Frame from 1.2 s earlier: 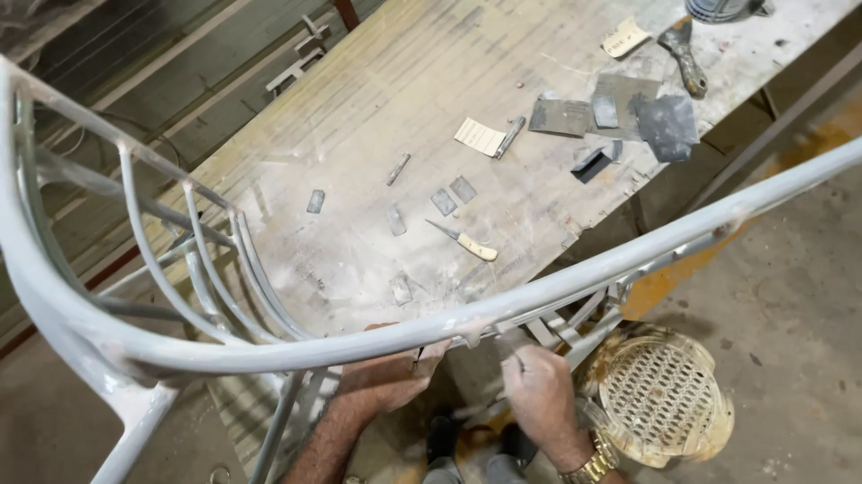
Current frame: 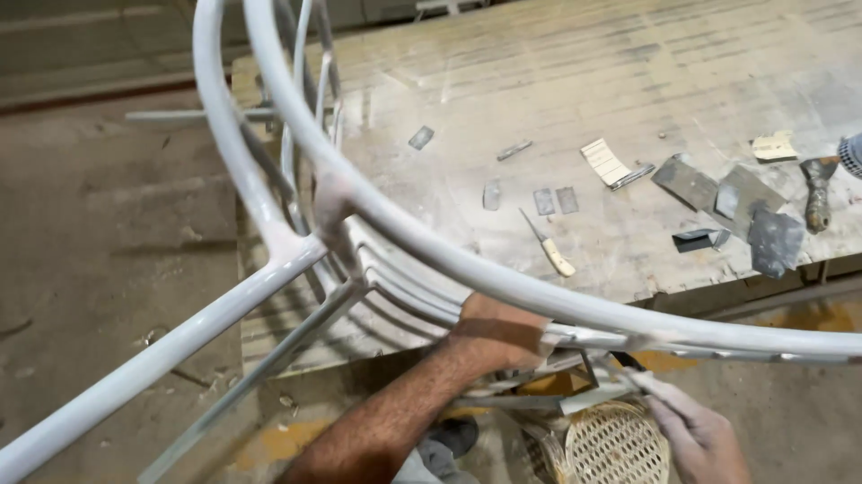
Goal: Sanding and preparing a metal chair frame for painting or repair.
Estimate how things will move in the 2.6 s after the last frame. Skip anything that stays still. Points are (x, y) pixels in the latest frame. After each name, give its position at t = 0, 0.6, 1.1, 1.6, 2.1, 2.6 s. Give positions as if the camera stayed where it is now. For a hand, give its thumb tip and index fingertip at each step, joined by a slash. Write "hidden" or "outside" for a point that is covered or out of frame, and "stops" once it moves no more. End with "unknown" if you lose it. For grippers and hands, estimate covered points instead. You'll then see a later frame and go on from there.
dark sandpaper strip: (624, 363) (604, 363) (646, 376) (552, 337) (568, 316) (555, 313)
left hand: (545, 345)/(531, 326) (543, 329)/(537, 307) (527, 352)/(542, 337) (512, 329)/(509, 333) (518, 324)/(513, 327) (521, 336)/(514, 331)
right hand: (647, 397)/(633, 371) (619, 374)/(617, 380) (684, 414)/(674, 388) (603, 328)/(605, 326) (634, 306)/(634, 298) (615, 297)/(612, 298)

